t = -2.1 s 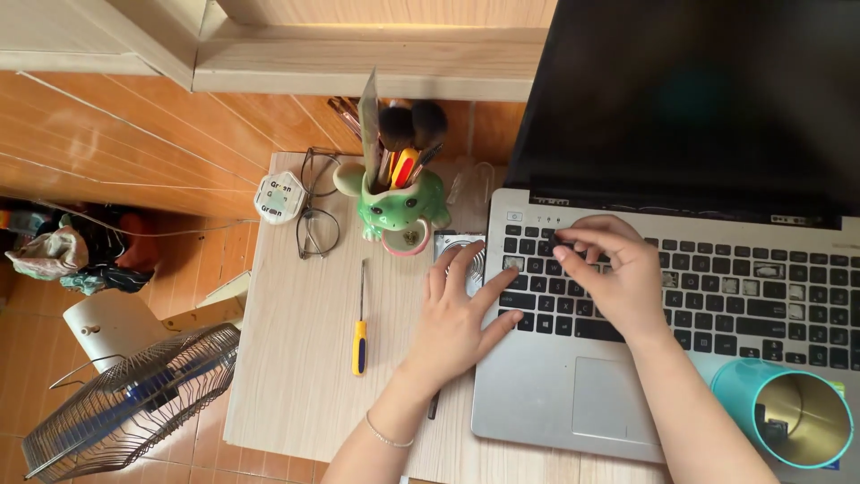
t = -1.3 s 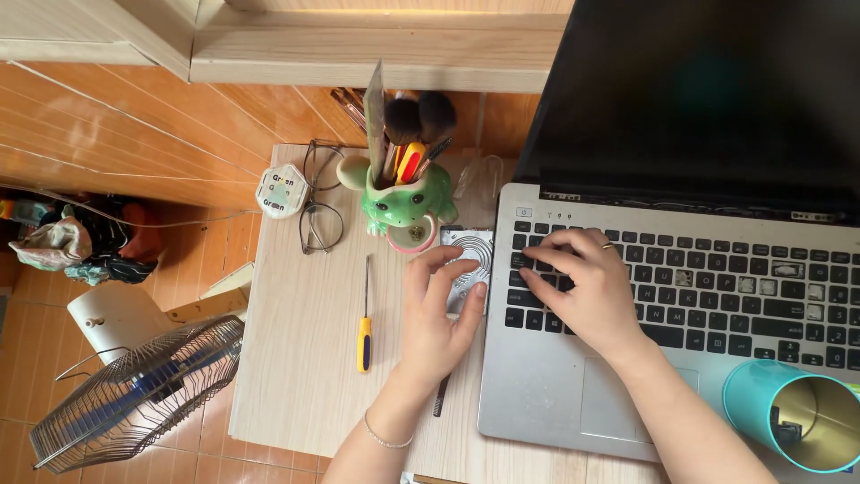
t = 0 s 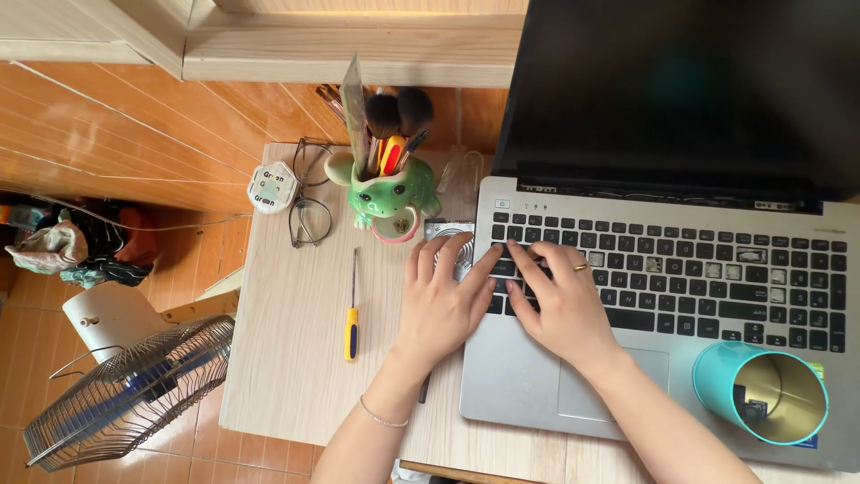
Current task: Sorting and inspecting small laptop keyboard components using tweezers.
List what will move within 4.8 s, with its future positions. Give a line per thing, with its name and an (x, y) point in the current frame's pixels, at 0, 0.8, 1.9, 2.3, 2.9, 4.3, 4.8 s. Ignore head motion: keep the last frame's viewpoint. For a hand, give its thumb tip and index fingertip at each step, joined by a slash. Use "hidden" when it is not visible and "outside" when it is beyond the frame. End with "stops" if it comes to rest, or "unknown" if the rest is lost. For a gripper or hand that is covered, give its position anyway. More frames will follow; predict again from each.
left hand: (489, 281)/(495, 247) (489, 277)/(496, 245) (467, 268)/(475, 242) stops
right hand: (511, 284)/(510, 243) (501, 294)/(507, 251) (500, 281)/(492, 252) (502, 278)/(491, 254) (504, 278)/(499, 254) (504, 282)/(505, 257) (518, 275)/(515, 250)

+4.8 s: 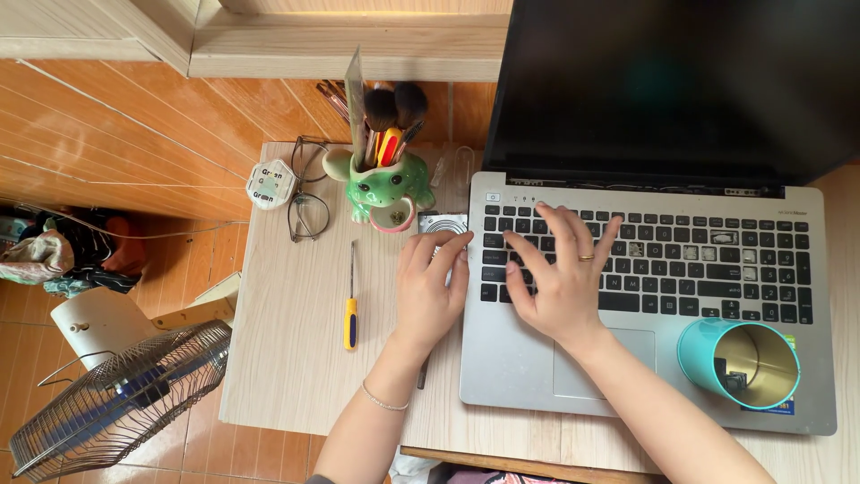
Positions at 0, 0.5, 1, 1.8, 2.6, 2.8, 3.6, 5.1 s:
silver laptop keyboard panel: (648, 296) (648, 296) (648, 296) (648, 296) (648, 296) (637, 321) (622, 333) (649, 409)
left hand: (464, 256)/(470, 236) (526, 309)/(504, 275) (537, 310)/(497, 278) (545, 312)/(499, 275) (500, 363)/(464, 323) (512, 369)/(468, 328) (535, 383)/(525, 341) (498, 430)/(451, 376)
right hand: (511, 262)/(507, 239) (574, 411)/(568, 394) (603, 421)/(596, 409) (603, 417)/(597, 404) (813, 397)/(855, 380) (789, 399)/(849, 385) (823, 427)/(816, 407) (807, 459)/(823, 437)

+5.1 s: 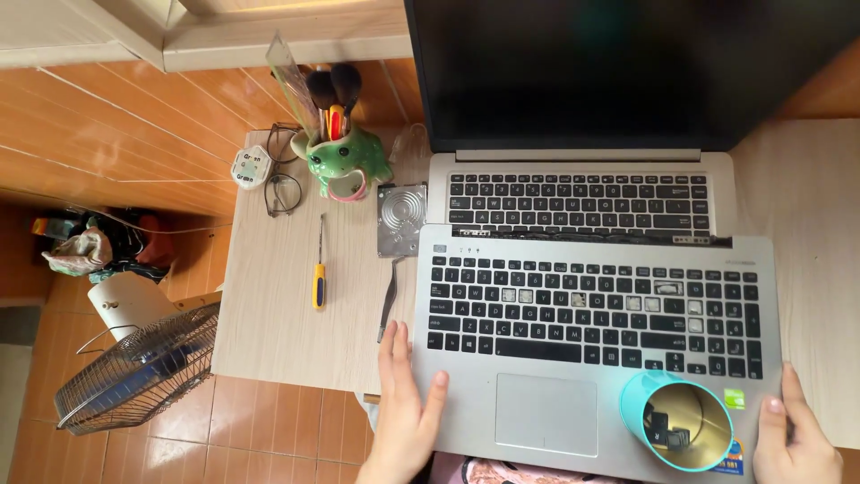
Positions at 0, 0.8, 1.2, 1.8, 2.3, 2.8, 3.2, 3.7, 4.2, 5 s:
silver laptop keyboard panel: (595, 352) (590, 348) (588, 348) (588, 315) (588, 258) (586, 250) stops
teal metal cup: (676, 421) (676, 421) (676, 421) (676, 421) (676, 421) (676, 421) (659, 324) (640, 314) (631, 316) (632, 320)
curved metal tweezers: (388, 300) (388, 300) (388, 300) (388, 300) (388, 300) (388, 300) (394, 288) (406, 326) (618, 331) (633, 336)
left hand: (438, 369)/(397, 323) (511, 208)/(522, 204) (441, 306)/(421, 256) (438, 371)/(411, 330) (440, 307)/(408, 271) (398, 309)/(377, 296) (391, 307)/(382, 306) (399, 336)/(397, 306) (599, 351)/(608, 334) (604, 347)/(607, 333)
right hand: (769, 401)/(787, 380) (767, 402)/(786, 374) (761, 397)/(780, 369) (771, 392)/(777, 377) (754, 325)/(764, 310) (652, 383)/(780, 294) (599, 340)/(727, 290) (580, 343)/(689, 293) (576, 352)/(660, 301) (578, 354)/(660, 300)

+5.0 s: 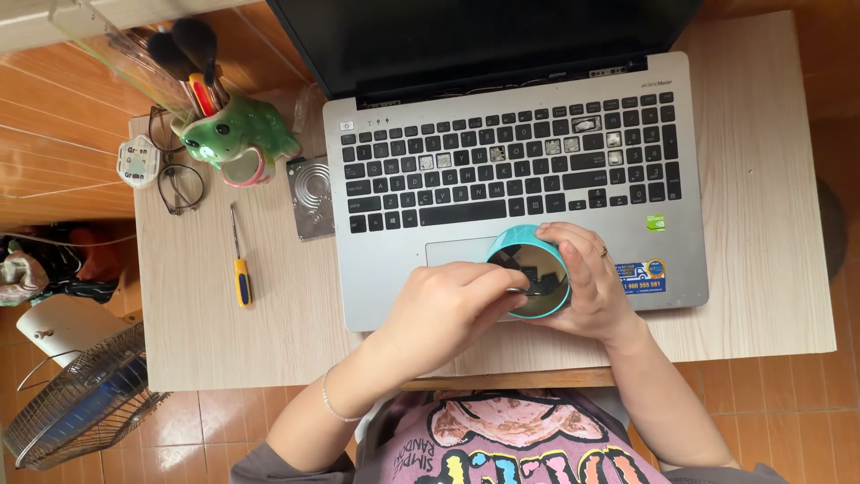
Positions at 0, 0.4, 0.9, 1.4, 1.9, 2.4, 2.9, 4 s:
teal metal cup: (528, 272) (529, 273) (527, 274) (526, 274) (527, 272) (527, 272) (534, 266) (524, 227)
curved metal tweezers: (519, 292) (527, 284) (528, 281) (529, 282) (532, 290) (513, 304) (448, 413) (257, 330)
square black keycap: hidden hidden hidden hidden hidden hidden (477, 335) (396, 273)
left hand: (516, 301)/(518, 285) (530, 296)/(524, 283) (529, 292)/(525, 276) (526, 294)/(522, 281) (523, 303)/(525, 288) (515, 306)/(522, 296) (433, 417)/(451, 428) (272, 333)/(262, 327)
right hand: (509, 306)/(562, 242) (509, 303)/(559, 249) (507, 304)/(556, 253) (507, 303)/(554, 254) (508, 301)/(555, 253) (507, 305)/(561, 249) (509, 298)/(587, 230) (496, 309)/(504, 286)

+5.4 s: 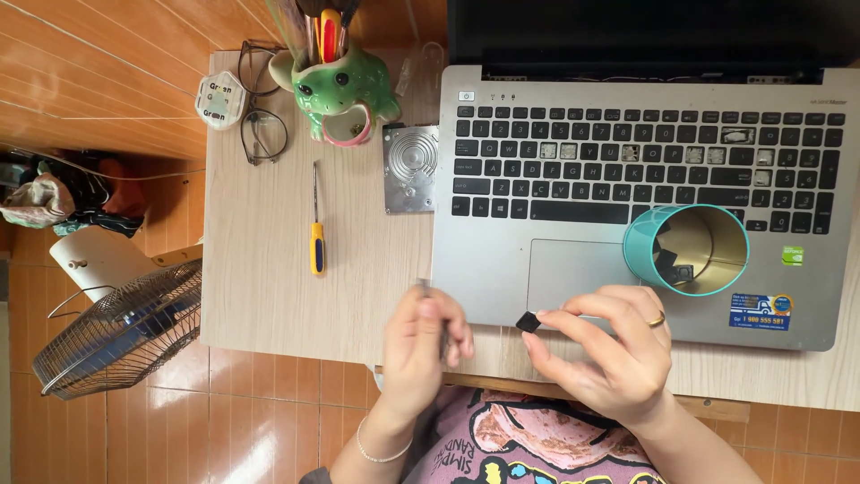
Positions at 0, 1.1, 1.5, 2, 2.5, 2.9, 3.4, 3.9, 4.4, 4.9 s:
teal metal cup: (685, 250) (685, 250) (685, 250) (685, 250) (685, 250) (685, 250) (685, 250) (675, 272) (704, 306) (689, 315)
curved metal tweezers: (435, 320) (506, 320) (445, 330) (438, 341) (379, 360) (381, 271) (374, 288) (504, 317) (657, 343) (670, 343)
square black keycap: (528, 323) (545, 337) (553, 344) (554, 353) (558, 347) (518, 276) stops
left hand: (425, 303)/(444, 320) (528, 339)/(527, 348) (432, 306)/(467, 306) (397, 326)/(418, 327) (409, 353)/(417, 332) (389, 289)/(391, 274) (333, 289)/(358, 275) (496, 325)/(498, 300) (662, 361)/(682, 333) (689, 354)/(704, 324)
right hand: (535, 329)/(549, 314) (546, 348)/(565, 322) (551, 354)/(574, 329) (550, 363)/(576, 337) (553, 359)/(575, 328) (521, 292)/(530, 273) (630, 324)/(722, 294) (628, 304)/(789, 241) (635, 320)/(850, 324) (628, 330)/(826, 331)

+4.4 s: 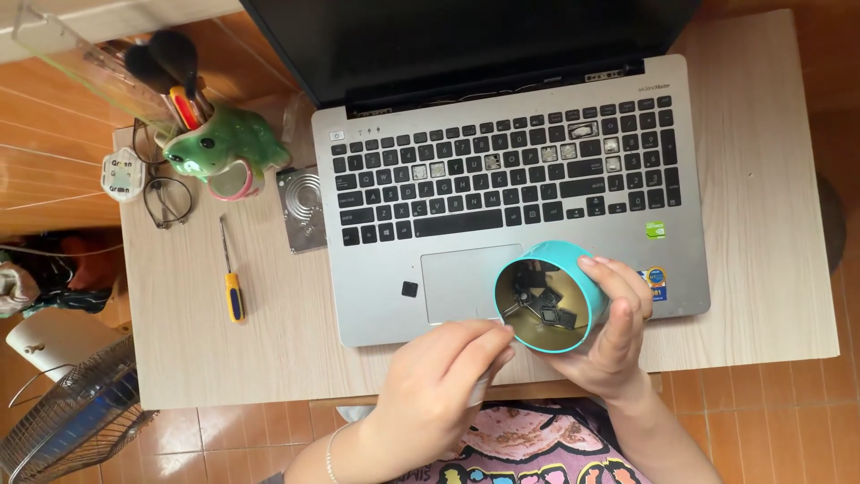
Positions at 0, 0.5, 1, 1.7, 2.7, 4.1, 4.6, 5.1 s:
teal metal cup: (550, 297) (539, 307) (541, 315) (533, 318) (534, 318) (603, 237) stops
curved metal tweezers: (494, 343) (487, 344) (511, 352) (525, 357) (503, 344) (326, 328) (323, 320) (310, 299)
square black keycap: (410, 289) (410, 289) (410, 289) (410, 289) (410, 289) (410, 289) (414, 300) (457, 276)
small key scissor clip: hidden hidden hidden hidden hidden (395, 341) (393, 341) (416, 348)
left hand: (506, 358)/(507, 330) (510, 350)/(508, 323) (528, 359)/(516, 337) (540, 355)/(530, 337) (515, 355)/(508, 334) (332, 328)/(333, 318) (329, 322)/(332, 311) (308, 295)/(322, 281)
right hand: (513, 317)/(626, 300) (509, 327)/(612, 309) (508, 344)/(624, 317) (507, 339)/(611, 331) (507, 336)/(605, 335) (418, 307)/(422, 273) (421, 311)/(423, 293) (474, 286)/(463, 248)

